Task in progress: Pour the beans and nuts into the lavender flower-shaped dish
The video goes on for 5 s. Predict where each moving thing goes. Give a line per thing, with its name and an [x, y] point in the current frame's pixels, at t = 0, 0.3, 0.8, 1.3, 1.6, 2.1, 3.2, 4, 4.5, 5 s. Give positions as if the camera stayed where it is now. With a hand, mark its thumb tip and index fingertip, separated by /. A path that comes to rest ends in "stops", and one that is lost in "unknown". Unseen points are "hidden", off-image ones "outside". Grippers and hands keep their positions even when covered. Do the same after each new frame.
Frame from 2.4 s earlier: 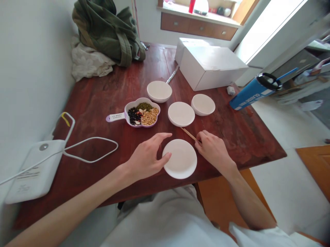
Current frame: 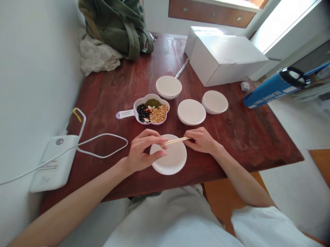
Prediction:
pair of wooden chopsticks: [174, 141] [172, 141] [174, 140] [173, 138] [175, 131] [189, 128] [182, 121] [181, 120] [184, 121] [185, 122]
left hand: [168, 153]/[169, 140] [164, 148]/[169, 144] [163, 144]/[168, 143] [162, 142]/[159, 140] [152, 132]/[148, 134] [163, 137]/[161, 135] [155, 125]/[154, 125] [156, 126]/[154, 124] [160, 130]/[158, 127] [161, 132]/[159, 130]
right hand: [182, 140]/[188, 143] [185, 140]/[180, 140] [188, 138]/[181, 137] [187, 137]/[178, 134] [193, 133]/[189, 129] [221, 120]/[214, 120] [214, 115]/[208, 113] [211, 114]/[209, 114] stops

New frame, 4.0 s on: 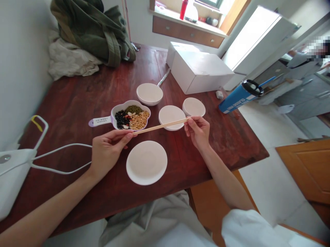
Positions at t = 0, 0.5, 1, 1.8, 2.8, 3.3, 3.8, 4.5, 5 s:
pair of wooden chopsticks: [161, 126] [164, 128] [164, 128] [164, 129] [164, 130] [163, 130] [163, 133] [162, 133] [160, 133]
left hand: [135, 134]/[133, 132] [138, 138]/[137, 135] [140, 140]/[139, 138] [139, 140]/[138, 139] [140, 140]/[139, 140] [138, 139]/[138, 140] [141, 143]/[142, 142] [140, 142]/[142, 140] [135, 138]/[138, 138]
right hand: [188, 120]/[188, 120] [190, 120]/[190, 121] [190, 120]/[190, 120] [189, 121]/[189, 120] [187, 121]/[187, 122] [187, 122]/[187, 122] [186, 125]/[186, 124] [185, 127]/[185, 127] [182, 130]/[184, 133]

